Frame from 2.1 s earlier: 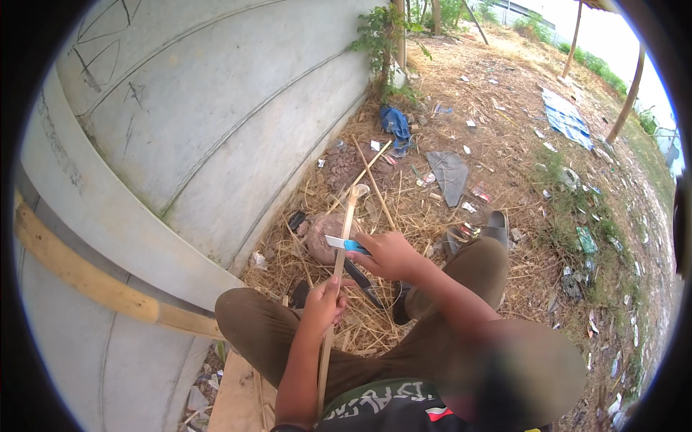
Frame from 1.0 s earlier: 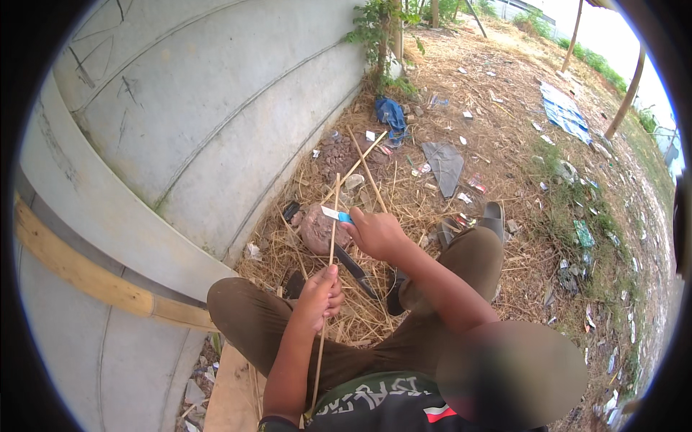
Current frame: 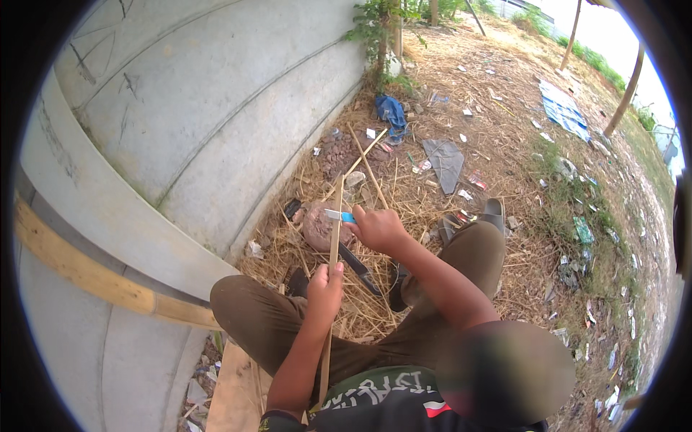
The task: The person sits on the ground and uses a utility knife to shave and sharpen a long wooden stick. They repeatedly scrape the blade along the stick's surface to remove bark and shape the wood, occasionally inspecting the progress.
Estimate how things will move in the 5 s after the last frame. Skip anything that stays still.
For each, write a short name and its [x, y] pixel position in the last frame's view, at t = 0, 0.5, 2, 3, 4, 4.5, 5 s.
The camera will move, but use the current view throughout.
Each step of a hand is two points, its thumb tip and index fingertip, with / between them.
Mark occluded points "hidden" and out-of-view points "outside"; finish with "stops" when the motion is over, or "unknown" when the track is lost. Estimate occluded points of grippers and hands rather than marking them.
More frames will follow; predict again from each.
blue utility knife: [347, 217] [345, 223] [351, 205] [353, 203] [359, 206] [384, 190] [371, 203]
right hand: [347, 224]/[363, 217] [346, 230]/[360, 226] [353, 213]/[365, 212] [353, 209]/[365, 214] [358, 207]/[366, 215] [367, 194]/[376, 204] [356, 211]/[361, 222]

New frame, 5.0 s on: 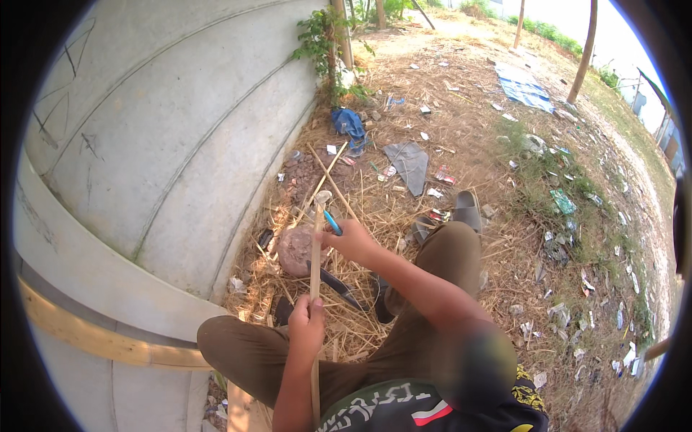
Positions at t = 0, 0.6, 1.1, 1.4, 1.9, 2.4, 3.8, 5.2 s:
long flat wooden stick: [315, 313] [315, 320] [283, 302] [297, 306] [313, 305] [312, 303] [324, 313] [324, 311]
blue utility knife: [333, 224] [331, 223] [319, 256] [343, 213] [352, 207] [333, 215] [339, 213] [334, 218]
left hand: [320, 299]/[322, 307] [318, 292]/[325, 304] [279, 273]/[287, 285] [296, 280]/[303, 292] [315, 284]/[321, 295] [315, 286]/[320, 297] [327, 295]/[328, 298] [328, 296]/[327, 299]
right hand: [320, 235]/[327, 244] [334, 227]/[336, 226] [315, 257]/[323, 256] [325, 221]/[327, 228] [330, 213]/[329, 211] [327, 222]/[329, 224] [332, 219]/[338, 208] [335, 226]/[339, 219]

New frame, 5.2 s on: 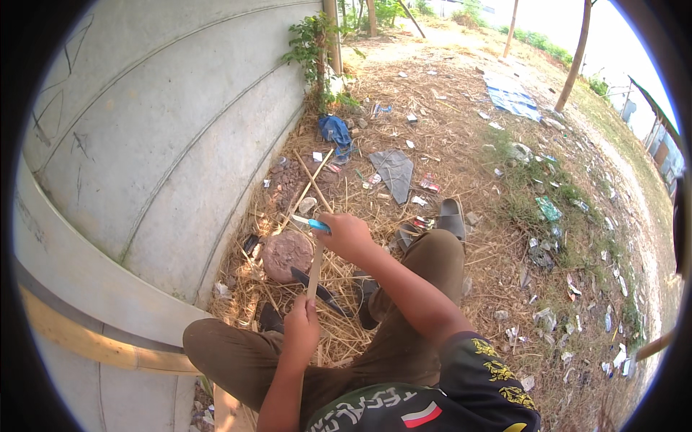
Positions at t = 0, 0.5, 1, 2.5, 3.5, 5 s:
blue utility knife: [318, 225] [313, 230] [320, 228] [345, 246] [337, 241] [318, 271]
left hand: [312, 302]/[311, 305] [312, 301]/[310, 303] [306, 301]/[305, 304] [323, 318]/[318, 311] [314, 305]/[313, 313] [305, 302]/[308, 308]
right hand: [319, 233]/[322, 226] [330, 234]/[330, 227] [324, 236]/[334, 232] [358, 249]/[358, 248] [348, 249]/[349, 249] [331, 268]/[334, 270]

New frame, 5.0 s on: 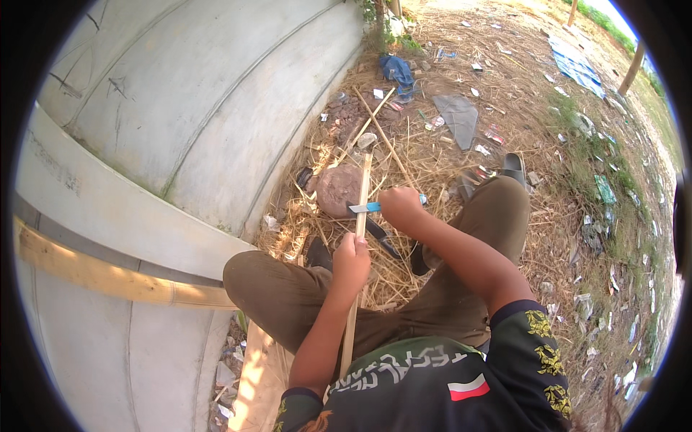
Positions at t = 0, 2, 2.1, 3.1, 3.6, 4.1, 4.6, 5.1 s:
blue utility knife: [375, 206] [385, 175] [386, 175] [385, 171] [377, 182] [383, 172] [364, 192] [368, 183]
left hand: [360, 237]/[362, 244] [366, 249]/[362, 254] [366, 247]/[364, 253] [357, 233]/[362, 252] [353, 231]/[357, 254] [345, 228]/[344, 252] [354, 235]/[352, 250] [354, 232]/[367, 255]
right hand: [390, 205]/[392, 207] [400, 182]/[400, 183] [401, 182]/[401, 183] [396, 178]/[398, 180] [386, 191]/[390, 194] [393, 182]/[395, 185] [380, 202]/[382, 203] [388, 190]/[388, 190]

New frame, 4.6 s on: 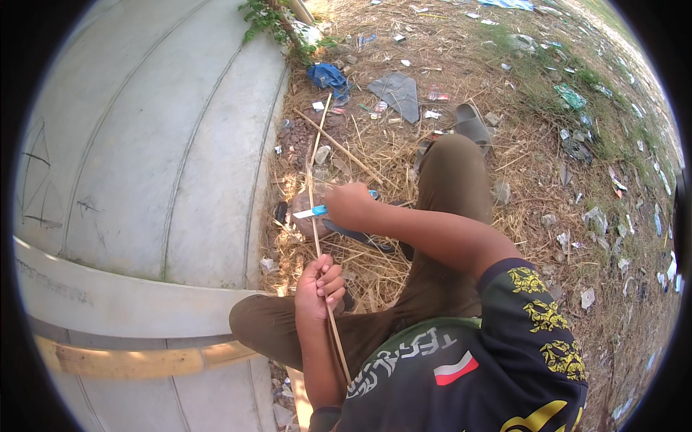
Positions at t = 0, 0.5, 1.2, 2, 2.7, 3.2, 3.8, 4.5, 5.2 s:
long flat wooden stick: [322, 275] [327, 278] [326, 274] [326, 268] [328, 271] [336, 264] stops
blue utility knife: [321, 210] [322, 199] [318, 189] [306, 223] [311, 227] [313, 189] [313, 190] [312, 199] [315, 188]
left hand: [321, 254]/[324, 268] [319, 251]/[339, 268] [318, 258]/[329, 268] [316, 255]/[331, 265] [322, 258]/[334, 266] [333, 253]/[343, 266] stops
right hand: [340, 212]/[342, 212] [344, 198]/[345, 197] [335, 192]/[344, 189] [335, 203]/[339, 204] [328, 222]/[335, 214] [339, 184]/[345, 185] [341, 187]/[347, 186] [338, 204]/[346, 202] [337, 188]/[342, 183]

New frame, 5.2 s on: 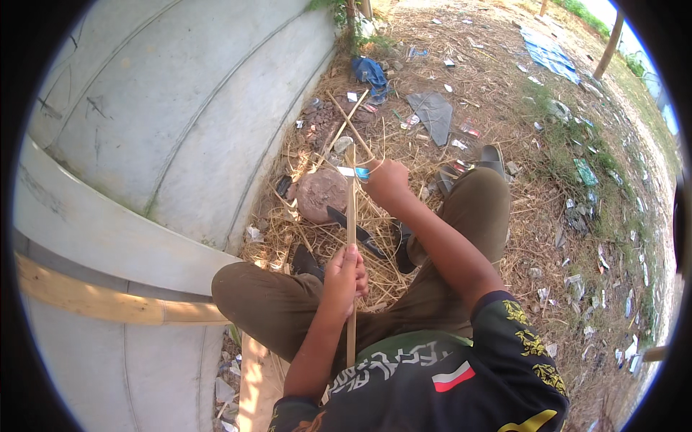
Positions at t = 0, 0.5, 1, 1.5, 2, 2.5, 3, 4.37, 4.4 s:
long flat wooden stick: [351, 255] [342, 256] [345, 253] [360, 245] [306, 249] [301, 235] [303, 236] [330, 232] [335, 233]
blue utility knife: [362, 173] [350, 203] [358, 193] [376, 164] [353, 228] [363, 272] stops
large dark-bladed knife: [360, 232] [360, 232] [360, 232] [360, 232] [360, 232] [358, 232] [359, 215] [313, 202] [318, 178]
left hand: [352, 246]/[358, 262] [340, 244]/[348, 261] [343, 245]/[351, 263] [355, 241]/[362, 259] [303, 216]/[312, 232] [300, 211]/[311, 226] [301, 209]/[311, 223] [327, 221]/[334, 243] [330, 222]/[338, 244]
right hand: [365, 181]/[370, 178] [350, 202]/[357, 196] [356, 197]/[360, 195] [368, 172]/[371, 168] [351, 247]/[364, 244] [375, 253]/[382, 243] [374, 226]/[381, 230] [352, 185]/[361, 176] [357, 174]/[365, 167]

